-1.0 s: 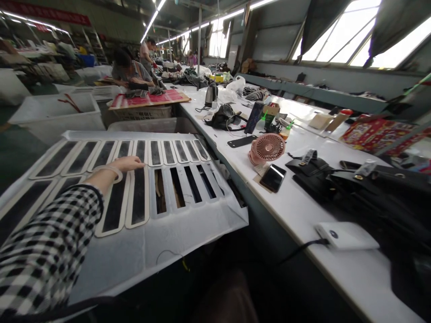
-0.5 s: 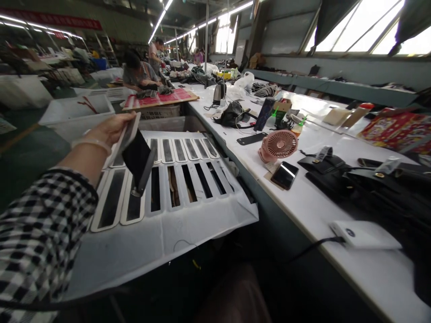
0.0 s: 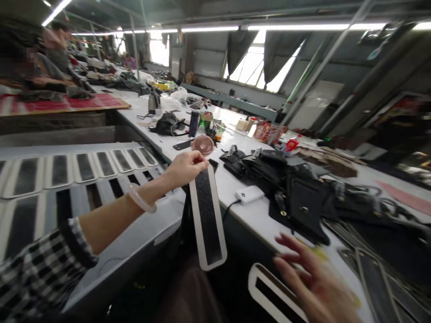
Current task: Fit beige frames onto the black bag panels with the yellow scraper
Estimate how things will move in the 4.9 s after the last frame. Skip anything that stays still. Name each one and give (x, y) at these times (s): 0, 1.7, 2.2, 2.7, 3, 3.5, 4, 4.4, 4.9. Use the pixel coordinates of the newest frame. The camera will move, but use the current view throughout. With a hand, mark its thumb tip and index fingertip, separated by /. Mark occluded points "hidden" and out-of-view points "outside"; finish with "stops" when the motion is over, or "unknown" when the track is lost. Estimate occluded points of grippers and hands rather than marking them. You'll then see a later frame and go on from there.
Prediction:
beige-edged black base panel: (208, 215) outside (342, 306) outside outside (306, 319) (309, 317) (311, 319) (313, 319)
black handbag with beige rim: (276, 301) outside outside outside outside outside outside outside outside
left hand: (210, 165)/(204, 168) (258, 265)/(261, 272) (249, 260)/(261, 267) (250, 262)/(262, 269) (250, 262)/(262, 269) (250, 260)/(262, 267) (250, 258)/(260, 265) (249, 259)/(258, 263) (249, 262)/(257, 263)

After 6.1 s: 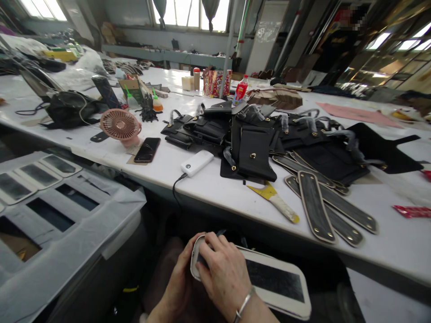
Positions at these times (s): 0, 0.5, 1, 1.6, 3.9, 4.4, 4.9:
beige-edged black base panel: (249, 274) (248, 273) (249, 273) (255, 278) (259, 270) (252, 272) (246, 273)
black handbag with beige rim: (210, 306) (208, 305) (206, 302) (219, 321) (256, 248) (255, 307) outside
left hand: (191, 244)/(200, 237) (192, 246)/(198, 238) (194, 250)/(201, 241) (200, 246)/(205, 236) (300, 320)/(318, 314) outside/(330, 321) outside
right hand: (202, 260)/(198, 254) (201, 260)/(197, 252) (201, 262)/(197, 253) (210, 260)/(207, 246) (289, 261)/(278, 263) (289, 304)/(285, 288) (294, 291)/(288, 286)

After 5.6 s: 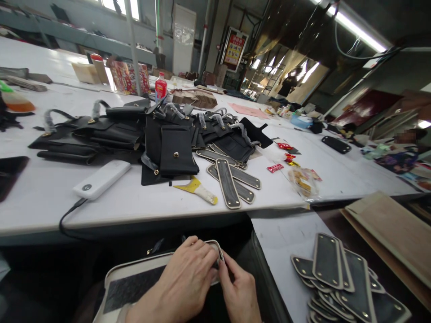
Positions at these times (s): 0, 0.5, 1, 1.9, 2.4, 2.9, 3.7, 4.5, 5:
beige-edged black base panel: (162, 282) (162, 280) (163, 278) (170, 273) (175, 272) (171, 272) (164, 281) (164, 276) (167, 277)
black handbag with beige rim: (195, 312) (199, 307) (204, 301) (200, 301) (204, 299) (202, 300) (168, 317) (178, 307) (184, 302)
left hand: (214, 270)/(218, 269) (208, 272)/(219, 270) (200, 276)/(220, 266) (195, 278)/(219, 270) (194, 284)/(216, 274) (192, 280)/(216, 272) (103, 250)/(126, 242) (186, 257)/(196, 246) (187, 251)/(198, 256)
right hand: (219, 260)/(214, 248) (216, 263)/(212, 257) (221, 258)/(215, 269) (227, 257)/(213, 244) (227, 255)/(213, 244) (221, 253)/(211, 244) (213, 254)/(213, 240) (196, 225)/(186, 245) (179, 244)/(179, 248)

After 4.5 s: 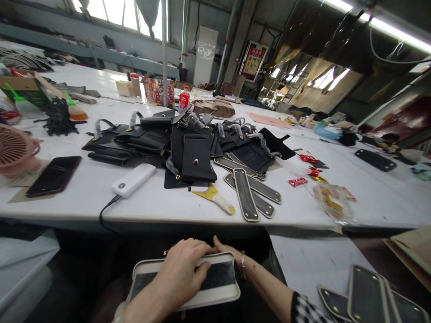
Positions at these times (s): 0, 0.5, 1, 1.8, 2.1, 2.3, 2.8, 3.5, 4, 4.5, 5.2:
beige-edged black base panel: (185, 279) (186, 281) (185, 284) (187, 289) (192, 282) (195, 284) (190, 292) (171, 299) (159, 300) (165, 298) (180, 286)
black handbag with beige rim: (195, 314) (200, 310) (198, 318) outside outside (193, 322) outside outside (166, 314) (168, 317) (184, 311)
left hand: (205, 263)/(214, 255) (205, 258)/(216, 265) (206, 269)/(216, 259) (209, 274)/(213, 272) (178, 265)/(183, 250) (179, 266)/(182, 261) (177, 273)/(177, 274) (128, 251)/(146, 256) (161, 255)/(167, 269) (149, 245)/(149, 254) (156, 267)/(151, 280)
right hand: (214, 233)/(202, 252) (195, 250)/(195, 254) (191, 240)/(192, 244) (223, 277)/(216, 269) (203, 239)/(207, 254) (192, 252)/(180, 256) (174, 258)/(164, 273) (160, 268)/(156, 259) (136, 268)/(134, 266) (138, 271)/(137, 263) (200, 258)/(189, 256)

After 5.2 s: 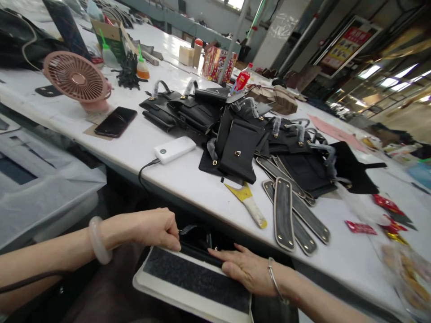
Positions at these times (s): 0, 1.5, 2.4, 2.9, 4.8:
black handbag with beige rim: (195, 312) (169, 302) (185, 310) outside (190, 318)
left hand: (178, 248)/(170, 258) (237, 313)/(231, 322) (237, 309)/(236, 319) (219, 306)/(217, 317) unknown
right hand: (222, 264)/(207, 250) outside/(225, 311) (243, 302)/(228, 300) outside (144, 314)/(152, 291)

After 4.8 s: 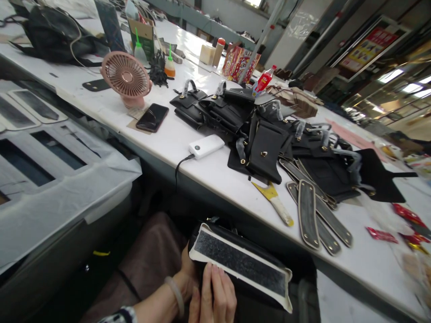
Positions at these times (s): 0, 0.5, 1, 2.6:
beige-edged black base panel: (241, 265) (241, 260) (244, 264) (250, 262)
black handbag with beige rim: (244, 293) (244, 287) (244, 298) (252, 282)
right hand: (199, 287)/(207, 268) (197, 280)/(201, 262) (275, 256)/(271, 239) unknown

